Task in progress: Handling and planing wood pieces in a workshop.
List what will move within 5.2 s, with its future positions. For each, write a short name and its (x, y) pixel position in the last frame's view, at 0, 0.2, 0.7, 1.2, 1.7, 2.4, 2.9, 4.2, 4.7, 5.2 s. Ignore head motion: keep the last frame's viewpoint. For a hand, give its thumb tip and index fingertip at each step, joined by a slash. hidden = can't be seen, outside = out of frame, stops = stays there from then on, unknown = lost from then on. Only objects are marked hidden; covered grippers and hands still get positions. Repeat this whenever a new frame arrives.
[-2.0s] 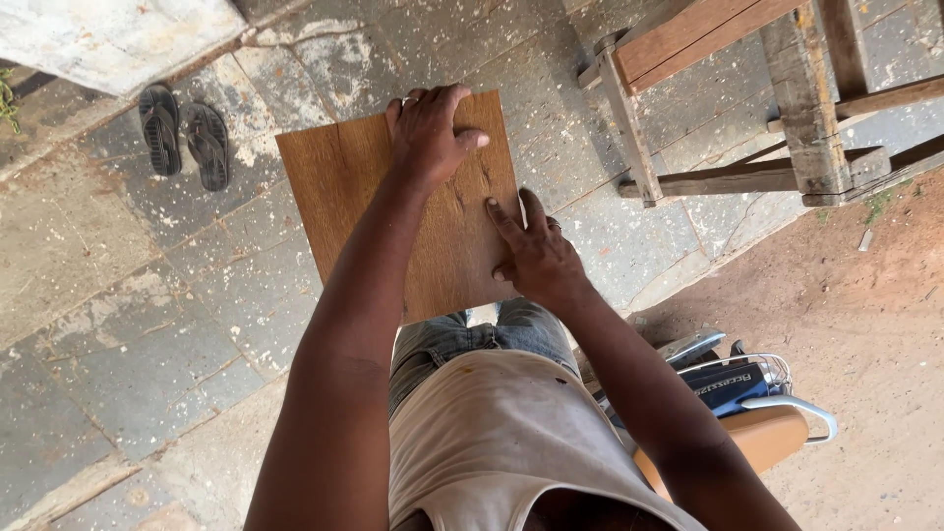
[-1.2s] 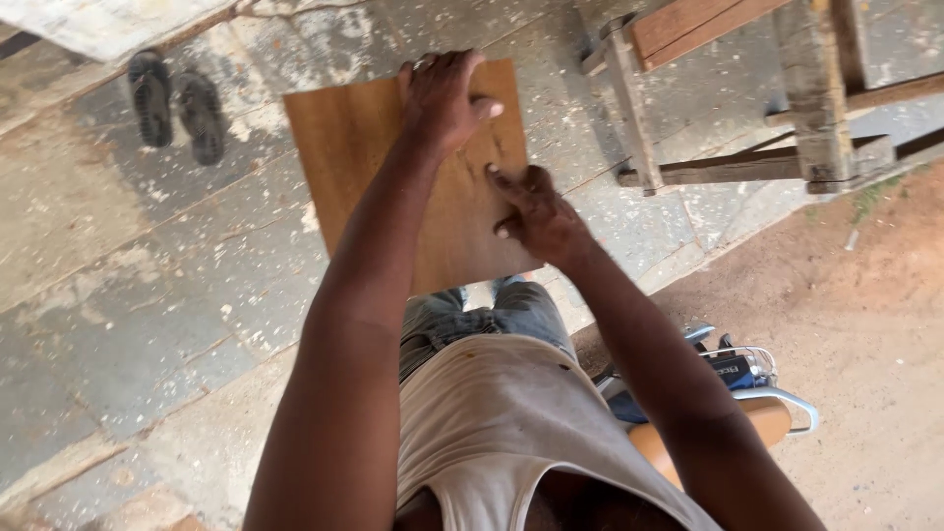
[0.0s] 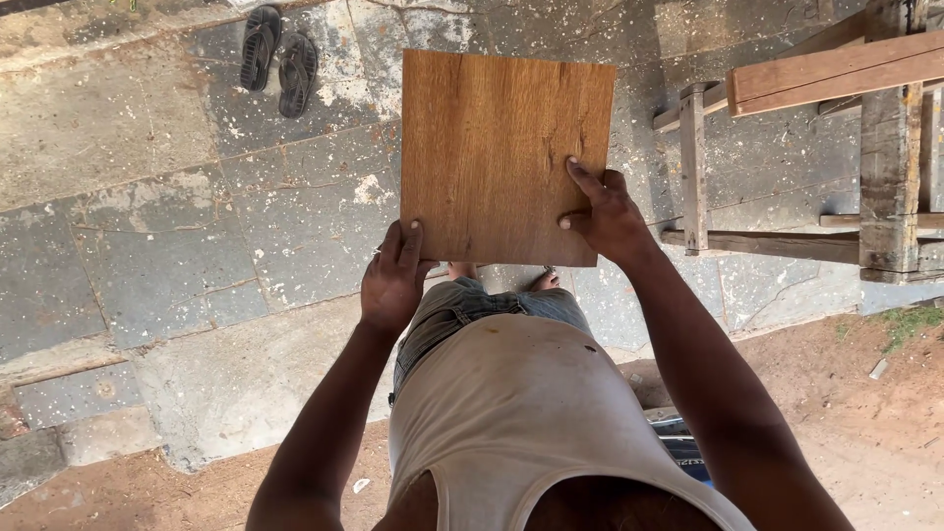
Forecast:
left hand: (436, 264)/(416, 222) (438, 261)/(417, 222) (440, 258)/(419, 217) (435, 262)/(415, 221) (438, 259)/(416, 218) (437, 261)/(418, 220) (432, 262)/(416, 221) (506, 269)/(508, 228) (502, 213)/(509, 184) (477, 86)/(462, 63)

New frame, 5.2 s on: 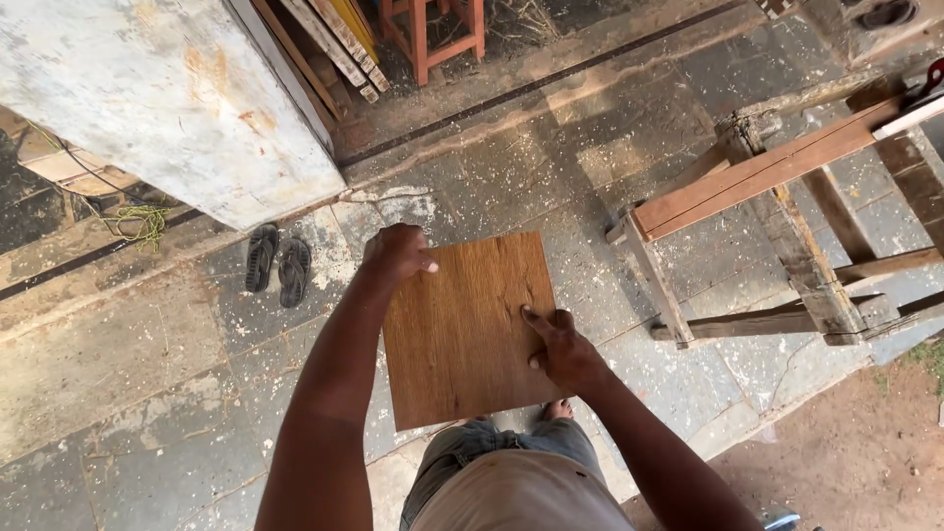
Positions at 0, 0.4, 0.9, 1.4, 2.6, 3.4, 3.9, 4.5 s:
left hand: (435, 269)/(420, 254) (402, 265)/(387, 257) (402, 261)/(388, 260) (505, 306)/(526, 278) (542, 341)/(522, 270) (547, 347)/(526, 274) stops
right hand: (532, 361)/(527, 310) (531, 361)/(525, 309) (530, 362)/(526, 310) (532, 362)/(526, 311) (531, 356)/(538, 297) (556, 388)/(567, 335) (550, 402)/(550, 370) (548, 319)/(558, 275)

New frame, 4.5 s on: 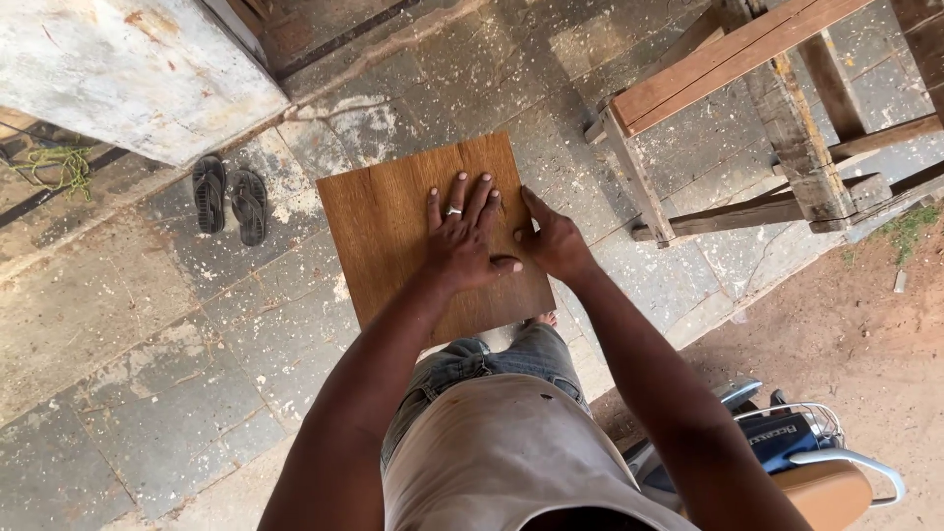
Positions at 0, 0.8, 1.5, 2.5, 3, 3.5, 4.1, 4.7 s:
left hand: (519, 267)/(491, 188) (518, 279)/(489, 186) (516, 280)/(488, 188) (499, 269)/(487, 190) (500, 247)/(491, 196) (502, 240)/(487, 199) (512, 248)/(491, 194) (515, 258)/(489, 195)
right hand: (520, 235)/(528, 184) (513, 247)/(525, 190) (528, 303)/(530, 237) (527, 303)/(511, 252) (528, 300)/(510, 245) (527, 301)/(512, 245) (529, 305)/(537, 270) (526, 327)/(529, 287)

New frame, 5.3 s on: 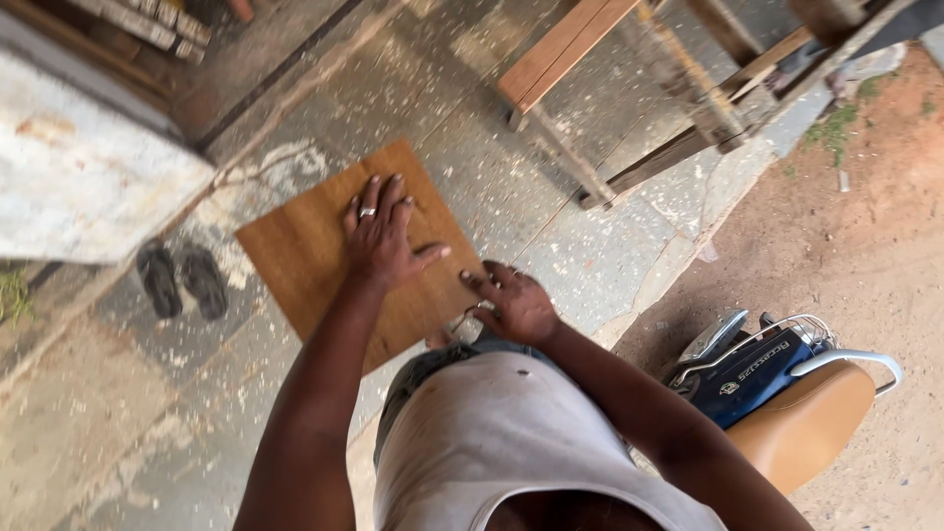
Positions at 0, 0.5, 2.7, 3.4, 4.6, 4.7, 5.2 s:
square wood-grain panel: (363, 258) (367, 264) (461, 21) outside (483, 9) outside outside
left hand: (444, 252)/(409, 200) (443, 248)/(404, 205) outside outside outside outside outside
right hand: (473, 315)/(466, 273) (470, 321)/(464, 276) (863, 70)/(880, 72) outside outside outside outside

